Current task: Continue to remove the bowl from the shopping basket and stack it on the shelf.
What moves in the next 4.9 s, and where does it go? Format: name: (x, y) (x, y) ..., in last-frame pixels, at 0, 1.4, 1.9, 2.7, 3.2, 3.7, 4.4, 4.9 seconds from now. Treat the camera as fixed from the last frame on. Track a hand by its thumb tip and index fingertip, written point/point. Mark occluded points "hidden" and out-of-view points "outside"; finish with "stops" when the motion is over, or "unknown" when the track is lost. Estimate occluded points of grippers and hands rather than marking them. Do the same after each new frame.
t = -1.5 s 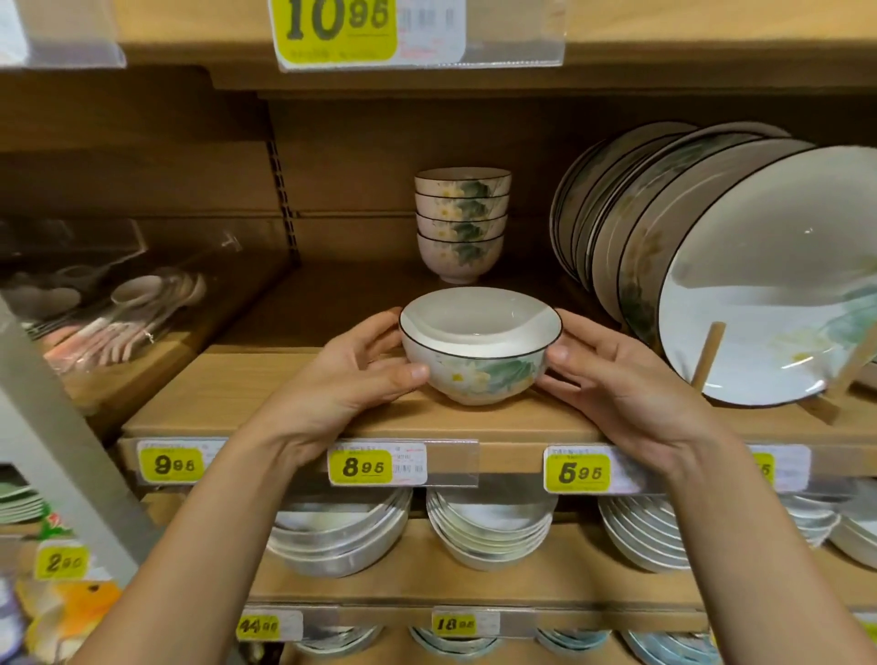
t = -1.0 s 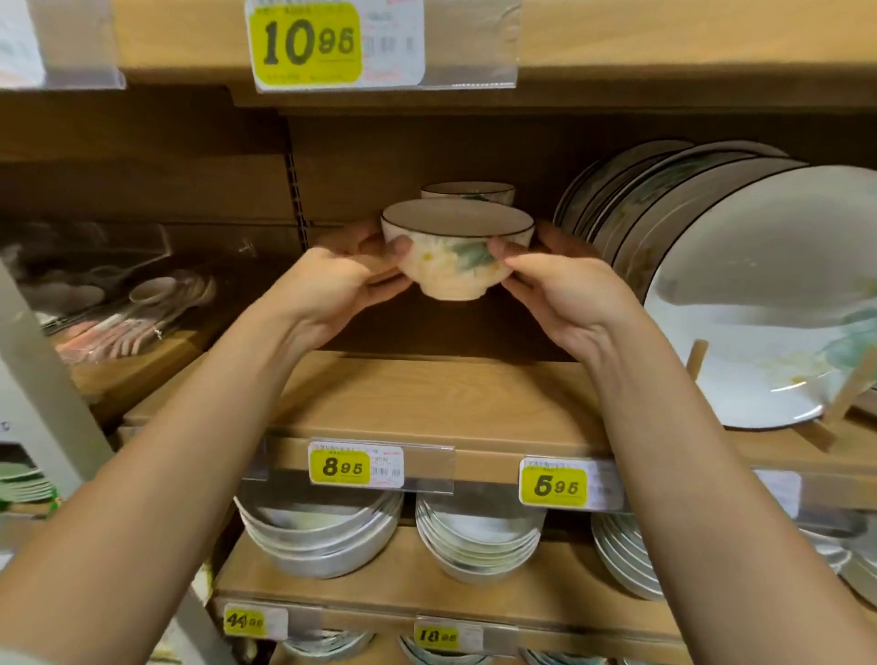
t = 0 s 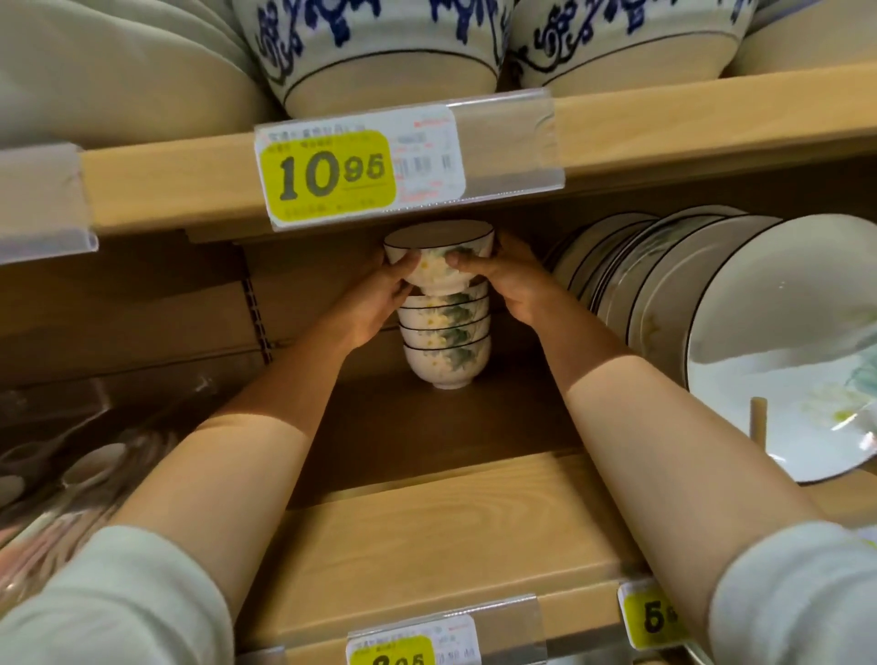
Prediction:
white floral bowl with dark rim: (438, 255) (440, 274) stops
left hand: (421, 256)/(416, 240) (423, 275)/(421, 275) (422, 279)/(417, 273) (366, 284)/(389, 293) outside unknown
right hand: (445, 264)/(460, 234) (443, 272)/(452, 266) (442, 277)/(456, 264) (483, 298)/(480, 296) (587, 583)/(556, 577) outside unknown

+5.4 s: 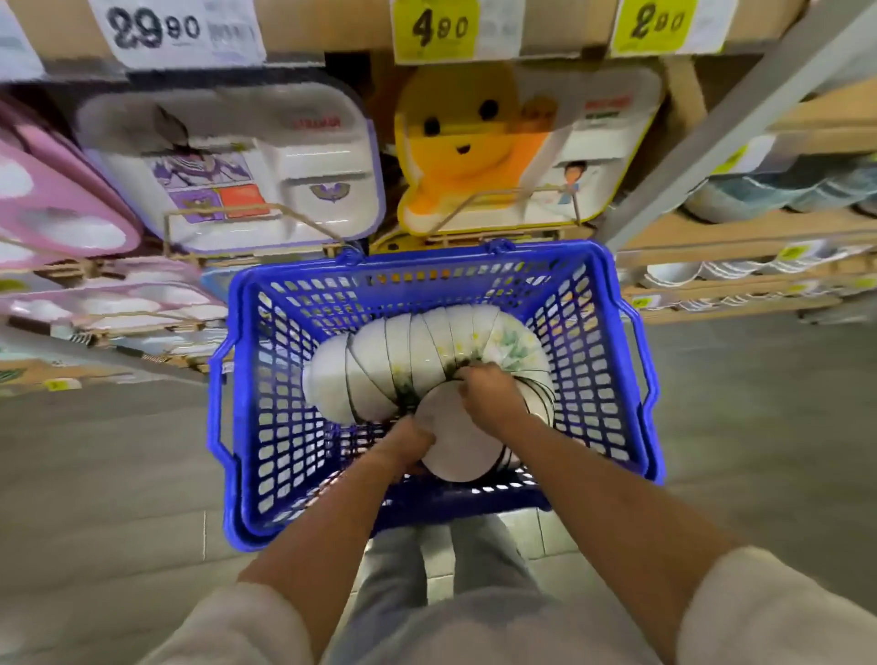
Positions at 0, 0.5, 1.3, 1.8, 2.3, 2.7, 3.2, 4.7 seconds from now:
white floral bowl with dark rim: (459, 432) (448, 424) (604, 302) outside hidden hidden hidden outside
left hand: (435, 440)/(437, 433) (414, 421)/(425, 417) (482, 202)/(513, 196) unknown
right hand: (471, 384)/(458, 376) (471, 375)/(451, 361) (707, 249)/(683, 181) outside unknown

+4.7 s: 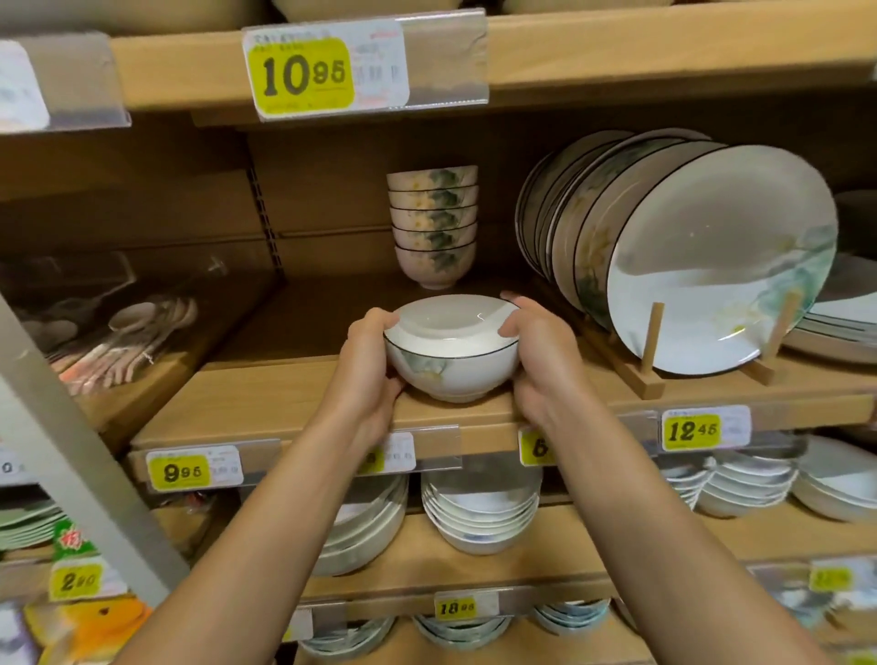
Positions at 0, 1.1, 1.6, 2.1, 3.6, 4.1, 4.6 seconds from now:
white floral bowl with dark rim: (454, 347) (453, 349) (445, 344) (444, 340) (442, 289) (449, 289) (449, 289)
left hand: (400, 326)/(415, 316) (402, 329)/(411, 318) (396, 335)/(385, 309) (413, 351)/(382, 302) (409, 285)/(407, 275) (359, 281)/(366, 273) outside
right hand: (502, 337)/(498, 297) (504, 301)/(493, 304) (489, 299)/(484, 296) (495, 320)/(499, 304) (487, 267)/(482, 266) (516, 254)/(501, 252) (437, 490)/(392, 518)

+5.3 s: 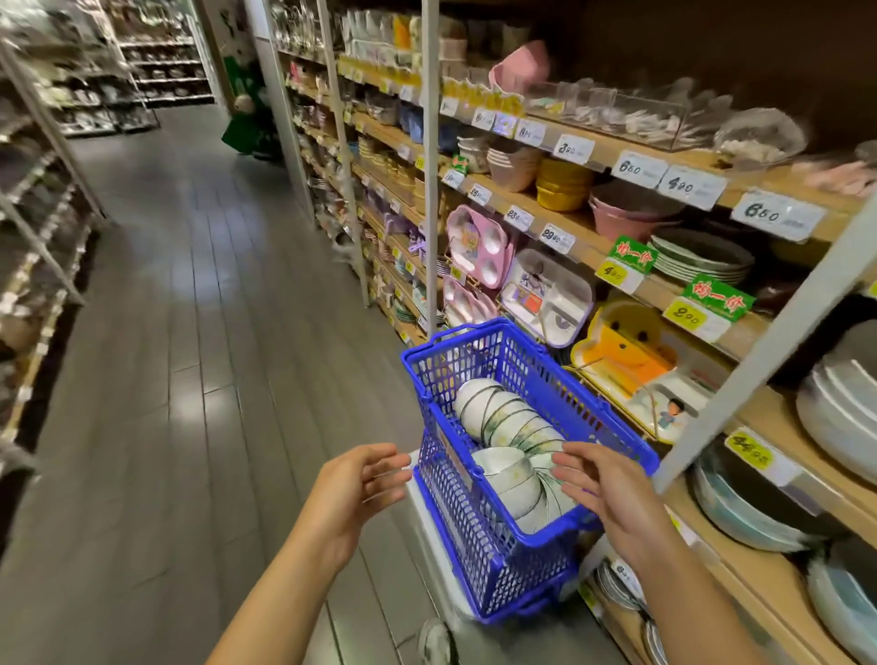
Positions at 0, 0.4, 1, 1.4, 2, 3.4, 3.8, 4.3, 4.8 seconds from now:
white floral bowl with dark rim: (499, 466) (499, 466) (499, 466) (490, 464) (489, 463) (567, 240) (634, 292) outside outside
left hand: (384, 454)/(397, 450) (395, 356)/(404, 355) (485, 384)/(487, 392) (485, 444)/(487, 450) (484, 450)/(488, 459) (571, 209)/(583, 205) (645, 244)/(666, 250) outside outside
right hand: (575, 448)/(558, 450) (509, 404)/(505, 415) (526, 435)/(516, 440) (518, 469)/(532, 467) (521, 462)/(532, 456) (611, 258)/(633, 241) (693, 324)/(721, 292) outside unknown

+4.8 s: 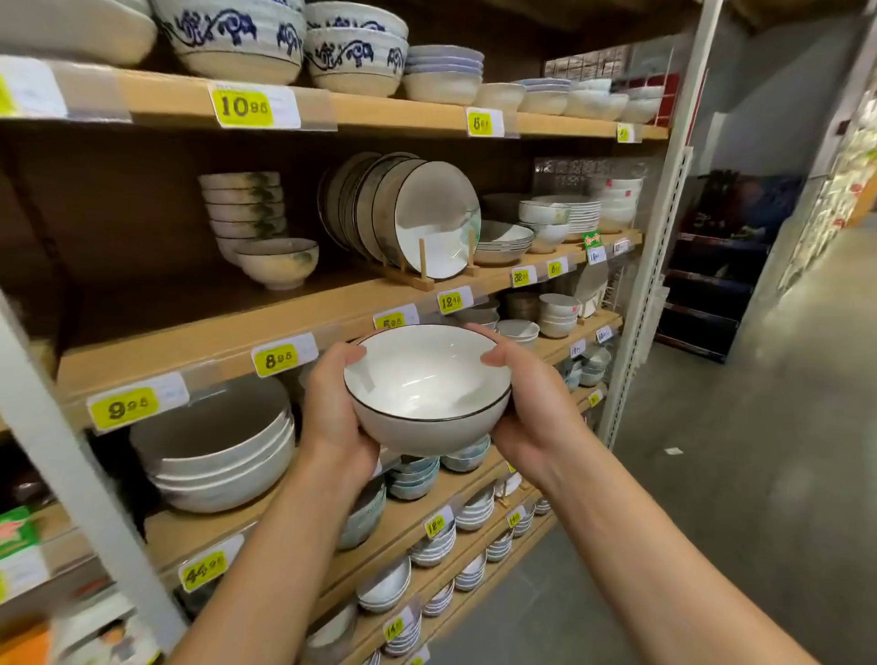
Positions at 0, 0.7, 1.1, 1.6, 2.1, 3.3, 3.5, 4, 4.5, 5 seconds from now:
white floral bowl with dark rim: (428, 388) (338, 289) (314, 281) (319, 278) (327, 275) (327, 274) (326, 273) (327, 272) (305, 199) (277, 219)
left hand: (366, 351)/(397, 341) (290, 271)/(306, 261) (270, 278)/(278, 270) (276, 276)/(274, 266) (283, 276)/(292, 269) (286, 266)/(286, 265) (279, 268)/(255, 267) (295, 282)/(271, 270) (267, 206)/(253, 195) (247, 220)/(237, 217)
right hand: (481, 365)/(460, 327) (370, 274)/(356, 256) (334, 269)/(320, 260) (335, 265)/(330, 244) (345, 269)/(328, 258) (341, 256)/(333, 253) (348, 245)/(341, 247) (352, 267)/(344, 258) (328, 200)/(325, 193) (294, 211)/(292, 202)

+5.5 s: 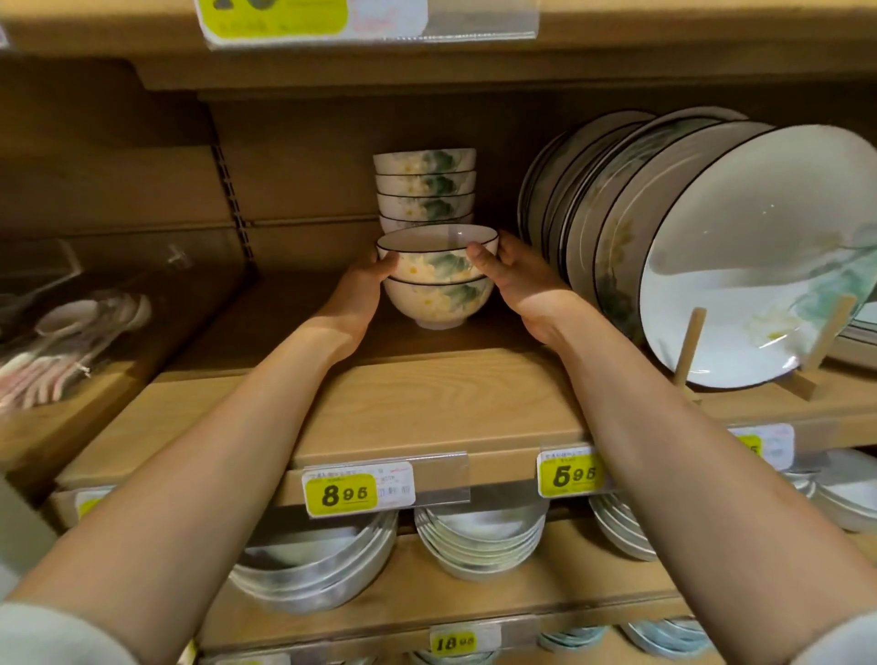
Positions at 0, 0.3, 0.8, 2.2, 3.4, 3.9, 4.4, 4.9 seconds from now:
white floral bowl with dark rim: (437, 254) (436, 256) (434, 255) (469, 364) hidden hidden hidden hidden
right hand: (466, 245)/(468, 233) (467, 254)/(467, 242) (466, 257)/(480, 237) outside outside outside outside outside

